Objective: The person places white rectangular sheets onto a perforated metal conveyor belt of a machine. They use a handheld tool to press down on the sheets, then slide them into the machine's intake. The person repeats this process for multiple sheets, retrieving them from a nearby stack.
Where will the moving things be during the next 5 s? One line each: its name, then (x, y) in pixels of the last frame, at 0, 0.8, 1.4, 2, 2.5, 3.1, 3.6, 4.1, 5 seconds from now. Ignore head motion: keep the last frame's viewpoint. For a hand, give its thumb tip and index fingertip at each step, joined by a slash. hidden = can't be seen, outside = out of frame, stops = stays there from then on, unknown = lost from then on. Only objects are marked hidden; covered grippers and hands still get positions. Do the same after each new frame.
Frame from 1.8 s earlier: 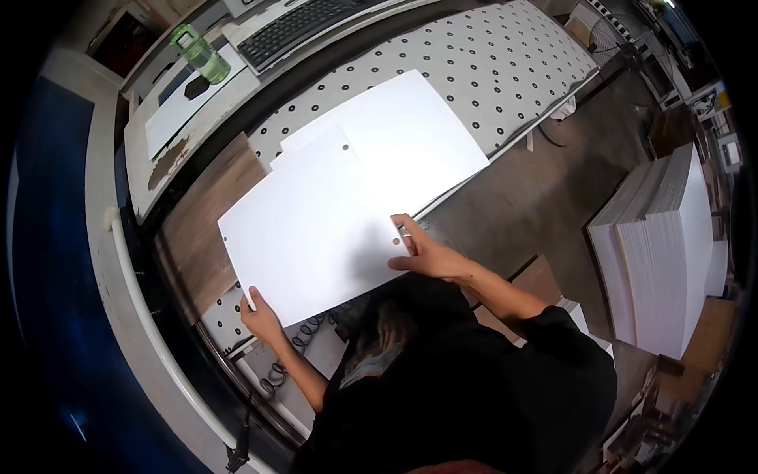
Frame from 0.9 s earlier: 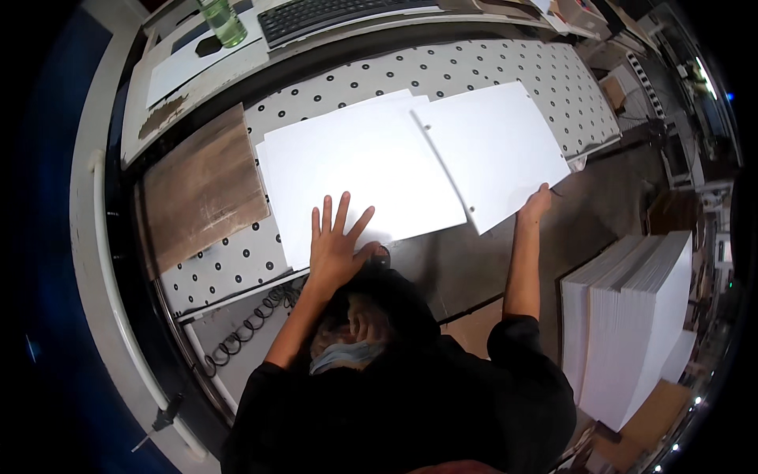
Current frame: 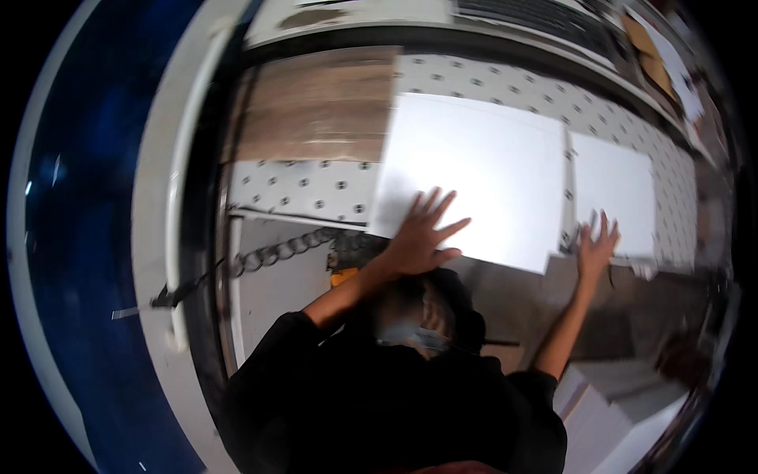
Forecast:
white rectangular panel: (471, 180) (487, 175) (453, 159) (270, 115) (276, 91) (260, 94) (251, 94) (246, 93) (248, 87)
brown wooden board: (311, 107) (294, 112) (282, 106) (284, 104) (284, 104) (284, 104) (286, 95) (291, 91) (295, 89)
left hand: (462, 256)/(466, 218) (323, 146)/(285, 136) (281, 142)/(253, 131) (303, 136)/(283, 122) (297, 106)/(278, 97) (268, 111)/(250, 103) (263, 126)/(239, 134) stops
right hand: (586, 224)/(605, 212) (547, 211)/(567, 196) (502, 195)/(525, 185) (331, 207)/(330, 177) (332, 210)/(334, 180) (328, 212)/(329, 177) (322, 149)/(326, 119) (287, 154)/(285, 122) (269, 158)/(268, 129)

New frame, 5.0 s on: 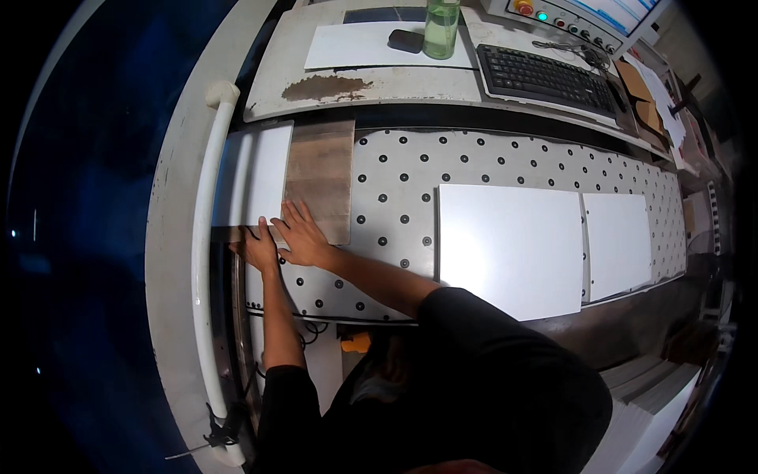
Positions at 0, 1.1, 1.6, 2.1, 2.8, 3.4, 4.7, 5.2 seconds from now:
white rectangular panel: (252, 175) (234, 224) stops
black air blow gun: (225, 429) (231, 434) (249, 357) (443, 361) (452, 355) (447, 352) stops
brown wooden board: (310, 180) (290, 245) stops
left hand: (263, 218)/(241, 223) (313, 261)/(291, 247) (371, 360)/(368, 338) (348, 311)/(339, 332) (315, 321)/(329, 343) (345, 312)/(337, 332) (353, 306)/(344, 329) (345, 309)/(335, 328)
right hand: (281, 251)/(275, 219) (257, 456)/(213, 432) (269, 375)/(255, 374) (430, 383)/(431, 376) (441, 378)/(447, 369) (438, 373)/(445, 367) (434, 376)/(439, 368) (437, 382)/(439, 375)

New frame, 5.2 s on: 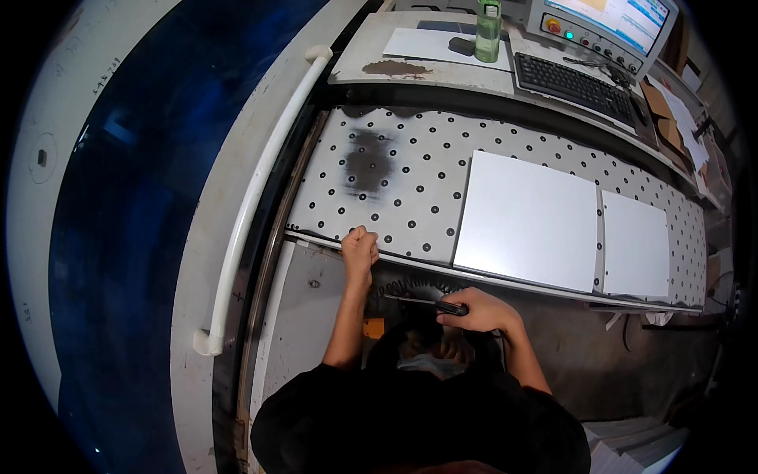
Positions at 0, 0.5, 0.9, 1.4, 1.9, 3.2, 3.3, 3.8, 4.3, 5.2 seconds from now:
white rectangular panel: (309, 129) (309, 129) (309, 129) (309, 129) (309, 129) (309, 129) (309, 129) (371, 171) (387, 172) (387, 171)
black air blow gun: (451, 308) (447, 320) (464, 290) (449, 302) (510, 262) (244, 237) (206, 268) (224, 276) stops
left hand: (375, 232)/(361, 246) (361, 225)/(346, 237) (376, 224)/(364, 246) (369, 227)/(366, 248) (369, 200)/(363, 202) (409, 315)/(409, 311) (411, 305)/(411, 294) (328, 220)/(311, 204) (334, 210)/(324, 194) (325, 207)/(319, 192)
right hand: (440, 320)/(444, 317) (441, 335)/(443, 333) (448, 299)/(457, 302) (435, 312)/(444, 313) (497, 255)/(498, 273) (229, 251)/(238, 246) (193, 280)/(205, 267) (397, 222)/(421, 196) (407, 198)/(417, 191) (411, 208)/(432, 194)

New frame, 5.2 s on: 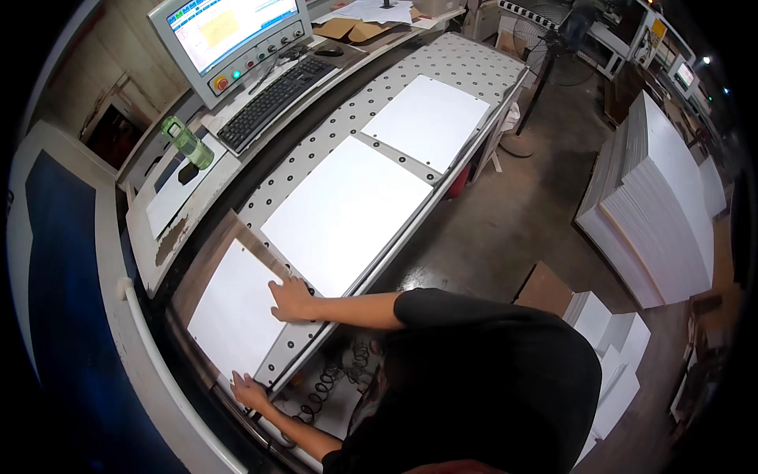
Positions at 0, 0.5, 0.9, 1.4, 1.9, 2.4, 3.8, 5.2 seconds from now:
white rectangular panel: (239, 310) (244, 307) (327, 222) (396, 145) (425, 118) stops
white rectangular panel: (347, 213) (347, 213) (347, 213) (347, 213) (347, 213) (347, 213) (333, 220) (195, 319)
brown wooden board: (211, 261) (211, 261) (211, 261) (211, 261) (211, 261) (211, 261) (208, 314) (196, 308)
left hand: (247, 375)/(233, 372) (254, 377)/(244, 376) (332, 314)/(320, 307) (331, 297)/(319, 289) (334, 306)/(324, 298) (328, 300)/(320, 293) (241, 334)/(217, 346) (224, 306)/(207, 307)
right hand: (278, 311)/(277, 287) (276, 291)/(277, 269) (401, 189)/(399, 170) (382, 194)/(376, 173) (419, 158)/(414, 139) (418, 166)/(412, 145) (400, 183)/(397, 163) (291, 341)/(274, 328)

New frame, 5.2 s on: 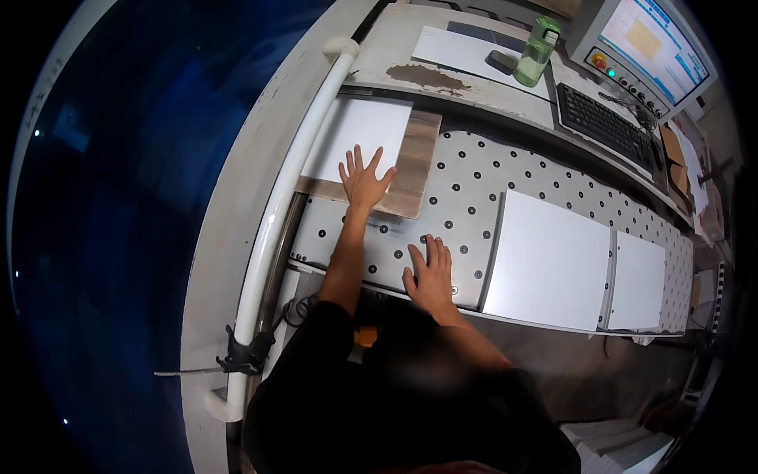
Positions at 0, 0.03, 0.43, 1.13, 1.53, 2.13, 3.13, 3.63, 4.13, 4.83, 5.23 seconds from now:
white rectangular panel: (356, 141) (358, 141) (346, 134) (332, 133) (336, 134) (334, 130) (337, 135) (338, 137) (339, 140) (322, 139) (322, 139)
brown wooden board: (405, 164) (405, 164) (405, 164) (394, 159) (401, 155) (412, 149) (413, 150) (398, 162) (389, 200) stops
left hand: (395, 170)/(379, 148) (395, 170)/(380, 149) (367, 165)/(354, 144) (331, 175)/(296, 174) (334, 178)/(302, 175) (325, 180)/(296, 179) (334, 178)/(302, 175) (338, 173)/(306, 171) (337, 178)/(311, 172) (351, 221)/(334, 206) (349, 221)/(334, 207)
right hand: (410, 269)/(415, 245) (410, 269)/(415, 245) (409, 270)/(413, 246) (403, 235)/(419, 203) (408, 218)/(411, 192) (356, 208)/(353, 180) (346, 205)/(345, 179) (355, 215)/(353, 192) (385, 259)/(389, 235) (386, 270)/(385, 245) (386, 272)/(386, 245)

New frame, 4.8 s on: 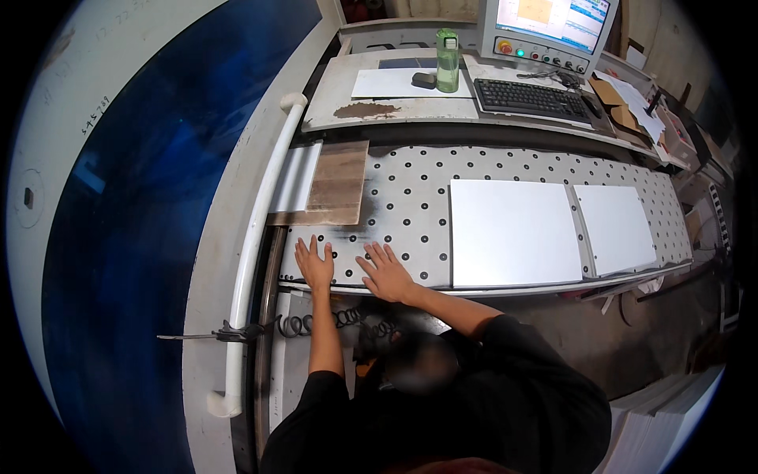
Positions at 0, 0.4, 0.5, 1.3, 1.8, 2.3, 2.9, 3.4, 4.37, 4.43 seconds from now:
black air blow gun: (236, 334) (236, 334) (236, 334) (236, 334) (234, 322) (437, 337) (499, 337) (473, 314) (485, 310) (484, 314)
left hand: (329, 244)/(313, 235) (327, 245)/(313, 236) (328, 245)/(314, 236) (352, 316)/(331, 301) (252, 310)/(209, 319) (443, 332)/(443, 347) (506, 333)/(492, 350) (475, 311)/(477, 324) (362, 237)/(351, 261) (360, 236)/(351, 262)
right hand: (365, 278)/(360, 256) (366, 280)/(361, 256) (366, 279)/(361, 256) (366, 280)/(361, 256) (373, 280)/(366, 267) (461, 208)/(457, 210) (462, 205)/(459, 207) (496, 218)/(489, 214) (470, 321)/(478, 324) (471, 326)/(478, 327)

